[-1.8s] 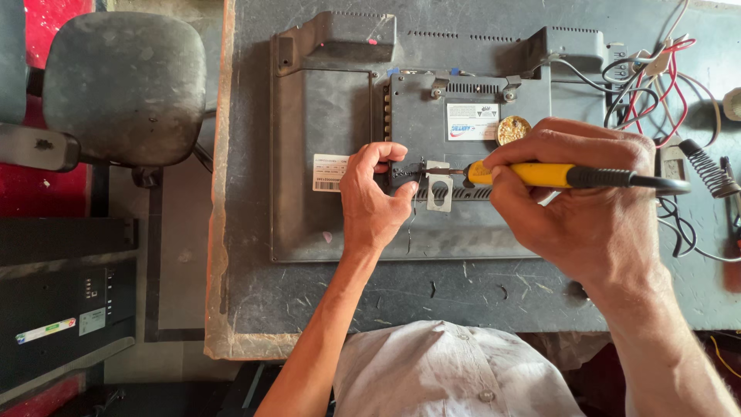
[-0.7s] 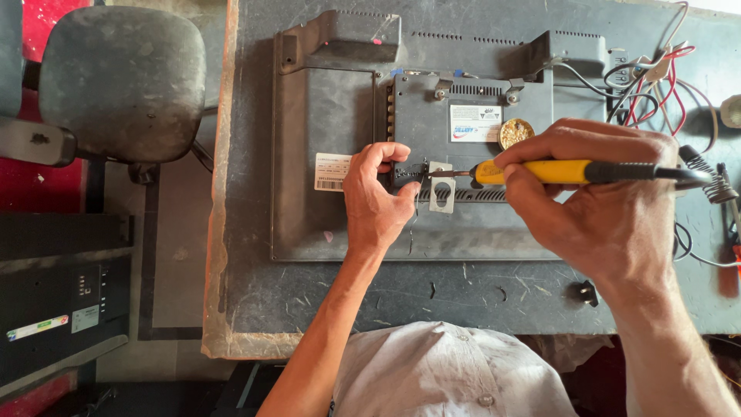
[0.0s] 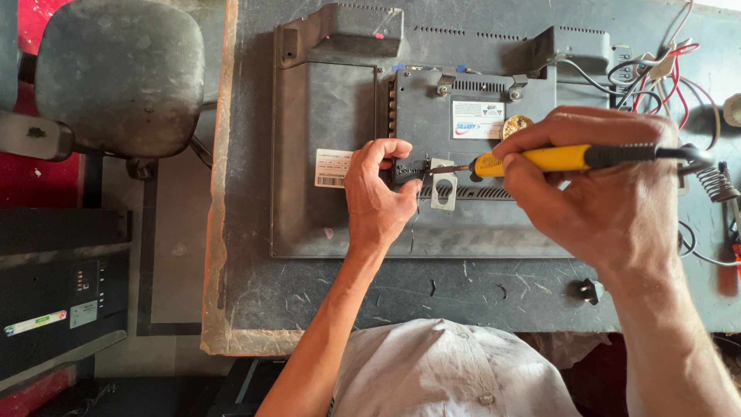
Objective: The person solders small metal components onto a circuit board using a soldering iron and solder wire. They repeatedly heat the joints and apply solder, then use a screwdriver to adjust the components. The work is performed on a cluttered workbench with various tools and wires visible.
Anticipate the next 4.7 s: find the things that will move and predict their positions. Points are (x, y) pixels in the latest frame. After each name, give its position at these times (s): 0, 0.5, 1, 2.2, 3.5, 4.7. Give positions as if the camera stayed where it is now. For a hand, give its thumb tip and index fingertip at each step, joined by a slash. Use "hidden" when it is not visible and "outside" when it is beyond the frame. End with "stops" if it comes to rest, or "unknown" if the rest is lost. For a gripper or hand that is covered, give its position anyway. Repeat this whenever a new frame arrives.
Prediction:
yellow soldering iron: (551, 159) (551, 156) (558, 158) (555, 154) (520, 147) (515, 150)
left hand: (417, 181)/(406, 151) (417, 181)/(406, 151) (416, 173)/(408, 147) (424, 206)/(428, 192) (418, 204)/(425, 189) (418, 202)/(425, 188)
right hand: (514, 157)/(505, 148) (509, 158)/(501, 150) (514, 157)/(506, 150) (512, 150)/(506, 144) (483, 155)/(475, 149) (481, 155)/(471, 148)

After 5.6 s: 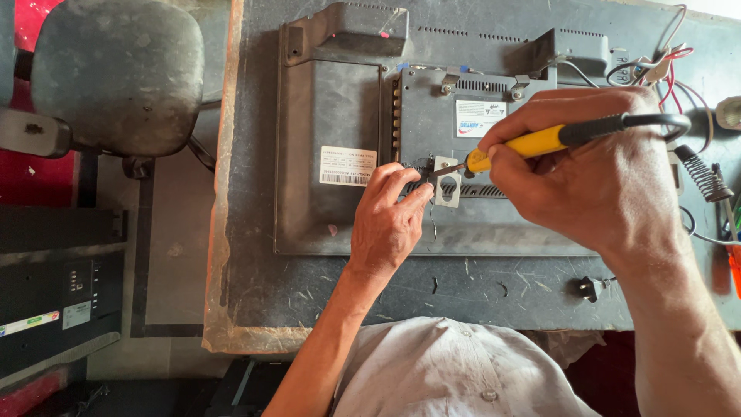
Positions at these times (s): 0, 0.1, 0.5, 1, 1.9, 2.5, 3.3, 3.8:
yellow soldering iron: (534, 144) (534, 143) (535, 145) outside outside outside stops
thin metal wire piece: (433, 215) (433, 215) (433, 214) hidden hidden hidden (429, 232) (423, 206)
left hand: (421, 201)/(429, 186) (422, 200)/(430, 185) (423, 198)/(429, 183) (421, 199)/(430, 178) (419, 175)/(423, 145) (426, 185)/(424, 147) (425, 184)/(421, 145) (430, 186)/(428, 150)
right hand: (499, 145)/(490, 143) (502, 148)/(490, 142) (497, 144)/(485, 139) outside outside (525, 261)/(542, 244) (427, 234)/(431, 235) (421, 209)/(424, 206)

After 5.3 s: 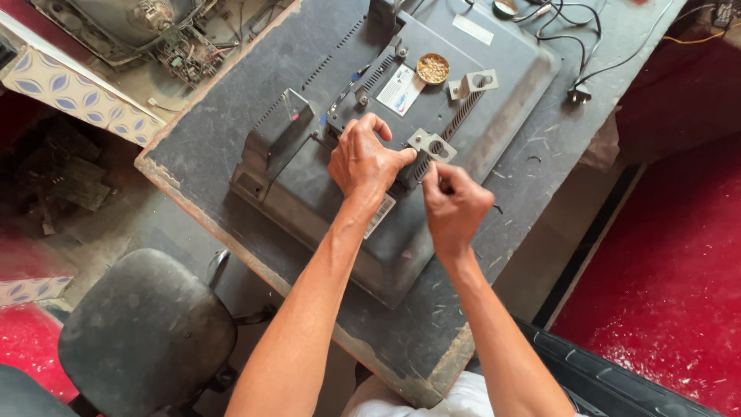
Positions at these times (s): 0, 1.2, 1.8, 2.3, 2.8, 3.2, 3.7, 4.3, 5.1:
thin metal wire piece: (430, 161) (432, 164) (434, 167) (415, 169) (431, 175) (412, 176) hidden hidden hidden
right hand: (429, 172)/(432, 173) (432, 174)/(434, 176) (435, 173)/(435, 181) (421, 175)/(421, 175) (432, 176)/(427, 185) (416, 177)/(417, 180) (426, 177)/(424, 181) (425, 176)/(423, 182) (413, 177)/(427, 164)

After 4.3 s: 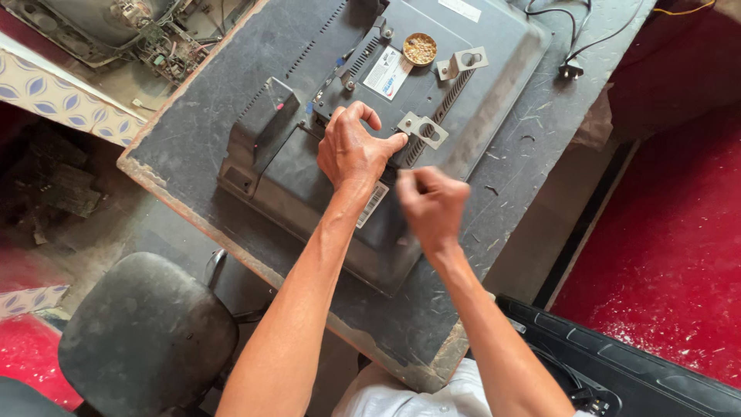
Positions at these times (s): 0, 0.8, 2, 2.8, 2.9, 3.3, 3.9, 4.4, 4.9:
thin metal wire piece: hidden hidden (401, 151) (413, 155) (399, 154) (402, 160) (419, 151) (405, 150) (409, 169)
right hand: (414, 162)/(413, 167) (401, 163)/(415, 149) (403, 154)/(405, 151) (417, 154)/(421, 155) (406, 154)/(407, 155) (406, 161)/(412, 155) (422, 151)/(428, 153) (405, 155)/(409, 156) (416, 172)/(421, 172)

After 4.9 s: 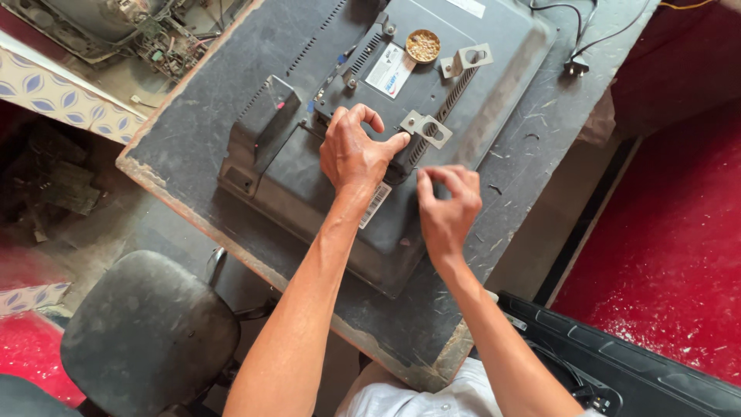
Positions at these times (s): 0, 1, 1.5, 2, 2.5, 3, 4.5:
thin metal wire piece: (417, 169) (420, 186) (432, 151) (412, 165) (401, 160) (400, 159) hidden
left hand: (404, 137)/(374, 134) (414, 163)/(412, 168) (412, 157)/(397, 152) (419, 163)/(407, 136) (448, 167)/(443, 141) (440, 145)/(433, 123) (433, 170)/(426, 158)
right hand: (424, 172)/(429, 172) (434, 176)/(435, 173) (458, 143)/(453, 151) (434, 153)/(428, 161) (420, 141)/(419, 149) (422, 140)/(429, 147) outside

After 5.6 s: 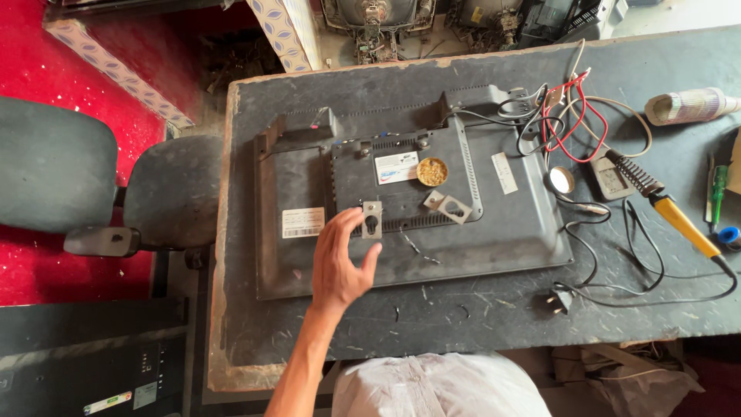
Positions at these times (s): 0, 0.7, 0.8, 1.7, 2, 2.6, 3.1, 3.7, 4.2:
orange-handled screwdriver: hidden (345, 171) (342, 169) (315, 173) (293, 180) (289, 187) (300, 180) (303, 173) (317, 167)
left hand: (374, 245)/(360, 218) (364, 223)/(365, 203) (364, 223)/(364, 203) (364, 219)/(366, 204) (364, 220)/(366, 205) (366, 219)/(365, 204) stops

